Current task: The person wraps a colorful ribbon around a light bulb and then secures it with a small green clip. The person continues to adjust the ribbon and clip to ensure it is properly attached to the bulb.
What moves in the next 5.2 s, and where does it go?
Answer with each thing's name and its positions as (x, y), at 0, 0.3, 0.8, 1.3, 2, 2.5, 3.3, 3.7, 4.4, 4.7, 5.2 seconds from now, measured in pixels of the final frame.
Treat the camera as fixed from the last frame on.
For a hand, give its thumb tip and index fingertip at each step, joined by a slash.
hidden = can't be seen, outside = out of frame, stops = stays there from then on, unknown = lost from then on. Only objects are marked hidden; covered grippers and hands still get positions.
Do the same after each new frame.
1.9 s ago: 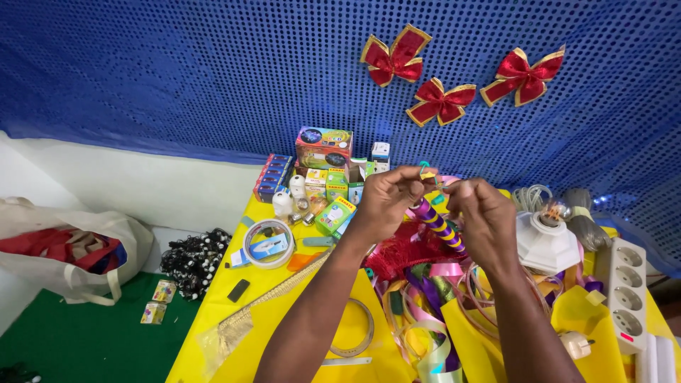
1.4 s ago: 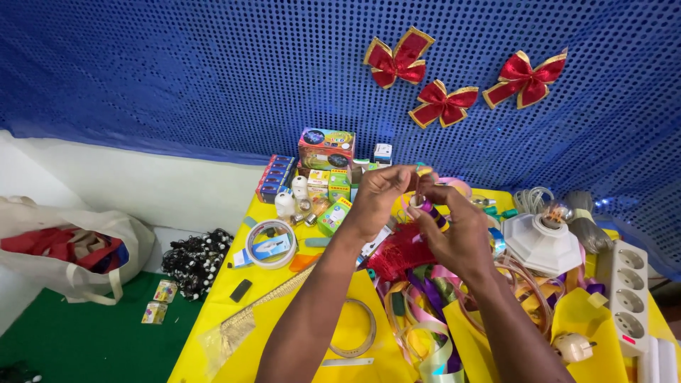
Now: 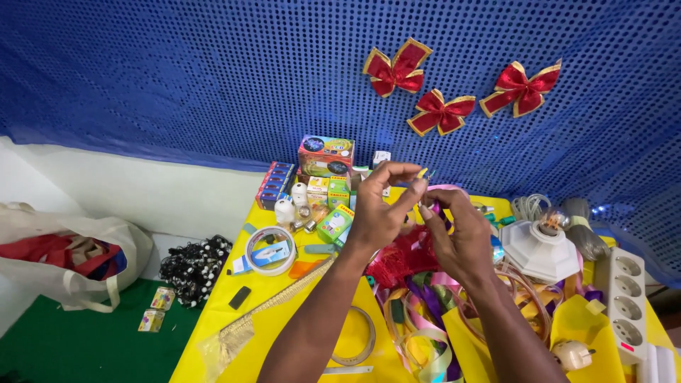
purple and yellow ribbon-wrapped tube: (436, 215) (434, 217) (441, 217) (434, 219) (449, 236) (453, 241) (449, 242) (448, 237) (450, 239) stops
small bulb in green socket: hidden (406, 202) (414, 200) (413, 199) (424, 206) (423, 208) (421, 205) (417, 206) (420, 204) (421, 209) (422, 211)
left hand: (423, 183)/(419, 171) (427, 194)/(417, 187) (435, 189)/(426, 184) (430, 187)/(425, 183) (449, 201)/(447, 194) (453, 204)/(456, 196) (446, 202)/(451, 198) (444, 202)/(449, 198) (445, 203)/(450, 198) (448, 209)/(451, 202) (450, 211)/(454, 204)
right hand: (428, 207)/(424, 196) (428, 209)/(424, 199) (431, 210)/(440, 190) (432, 214)/(440, 187) (460, 195)/(452, 188) (466, 195)/(456, 212) (459, 201)/(453, 218) (454, 203)/(455, 196) (467, 195)/(454, 201) (459, 200)/(454, 205) (465, 198)/(458, 200)

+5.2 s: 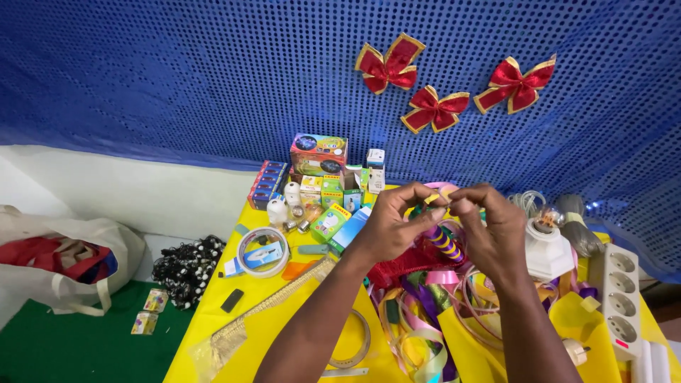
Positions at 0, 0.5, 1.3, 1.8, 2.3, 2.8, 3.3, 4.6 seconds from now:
purple and yellow ribbon-wrapped tube: (447, 245) (447, 244) (441, 240) (441, 242) (434, 234) (438, 238) (434, 236) (443, 234)
small bulb in green socket: (416, 212) (413, 208) (411, 205) (407, 207) (405, 207) (399, 202) hidden hidden
left hand: (444, 211)/(449, 204) (440, 208)/(446, 202) (439, 208)/(442, 200) (437, 209)/(441, 203) (437, 210)/(442, 202) (428, 203)/(432, 198) (432, 212)/(435, 204) (424, 202)/(412, 172)
right hand: (460, 198)/(452, 199) (458, 196)/(448, 223) (453, 199)/(447, 219) (456, 194)/(444, 223) (446, 204)/(442, 213) (457, 193)/(439, 206) (443, 207)/(438, 207) (463, 187)/(453, 207)

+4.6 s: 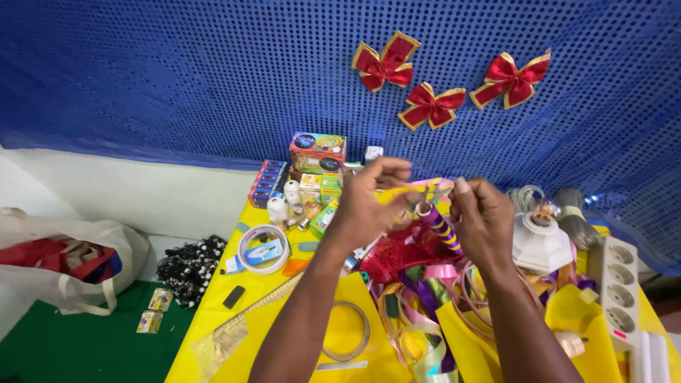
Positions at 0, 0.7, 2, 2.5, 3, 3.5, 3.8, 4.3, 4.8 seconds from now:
purple and yellow ribbon-wrapped tube: (441, 229) (436, 229) (438, 202) (423, 201) (426, 213) stops
small bulb in green socket: hidden (417, 176) (405, 169) (381, 197) stops
coiled pinkish power cord with white plug: (498, 300) (498, 300) (498, 300) (498, 300) (498, 300) (498, 300) (498, 300) (506, 306) (522, 294)
left hand: (420, 197)/(408, 168) (407, 183)/(415, 160) (426, 185)/(406, 161) (435, 244)/(415, 252) (429, 229)/(427, 235) (440, 228)/(437, 236) (435, 235)/(437, 236) (444, 231)/(442, 236) (436, 223)/(437, 230)
right hand: (460, 182)/(450, 202) (455, 185)/(445, 201) (425, 217)/(435, 195) (418, 213)/(425, 190) (427, 176)/(421, 178) (456, 129)/(461, 131) (532, 270)/(528, 277) (546, 360)/(541, 346) (617, 316)/(601, 306)

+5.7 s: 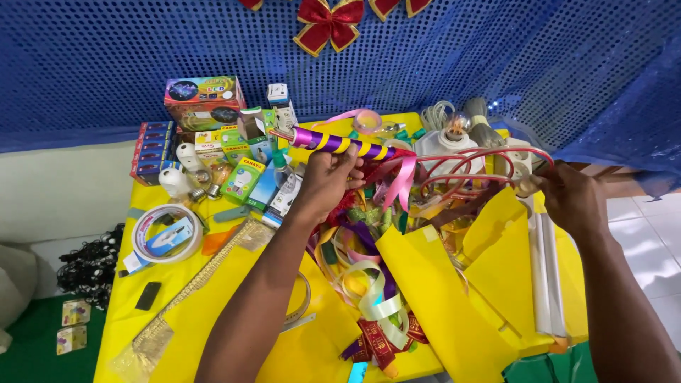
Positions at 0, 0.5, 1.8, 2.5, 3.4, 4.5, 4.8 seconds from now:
purple and yellow ribbon-wrapped tube: (346, 147) (337, 141) (349, 135) (346, 142) (367, 137) (342, 157) (348, 165)
small bulb in green socket: (280, 167) (280, 167) (280, 167) (280, 167) (280, 167) (258, 104) (266, 109)
coiled pinkish power cord with white plug: (479, 172) (474, 171) (490, 159) (453, 206) (414, 228) stops
left hand: (357, 149)/(364, 157) (349, 140)/(360, 162) (360, 130)/(368, 161) (351, 135)/(359, 160) (373, 172)/(370, 144) (310, 118)/(333, 102) (331, 130)/(356, 111)
right hand: (539, 178)/(544, 179) (532, 182)/(532, 178) (530, 181)/(537, 178) (497, 222)/(499, 203) (347, 143)/(344, 122) (338, 134)/(332, 115) (340, 138)/(340, 129)

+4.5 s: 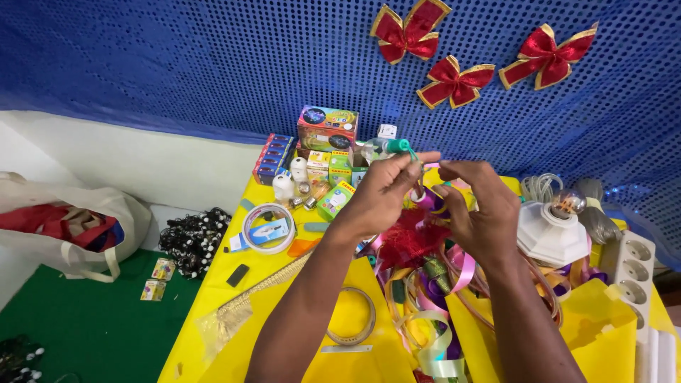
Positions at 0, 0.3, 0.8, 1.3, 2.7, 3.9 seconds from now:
purple and yellow ribbon-wrapped tube: (436, 203) (442, 212) (448, 215) (446, 210) (456, 219) (456, 223)
small bulb in green socket: (392, 146) (406, 152) (432, 159) (421, 156) (414, 149) (415, 155)
left hand: (417, 163)/(441, 153) (438, 178)/(464, 167) (446, 181)/(441, 190) (439, 182)/(437, 181) (432, 176)/(433, 171) (436, 184)/(433, 183)
right hand: (439, 182)/(438, 164) (440, 186)/(442, 178) (459, 176)/(463, 189) (457, 176)/(455, 179) (417, 310)/(416, 310) (444, 219)/(444, 214)

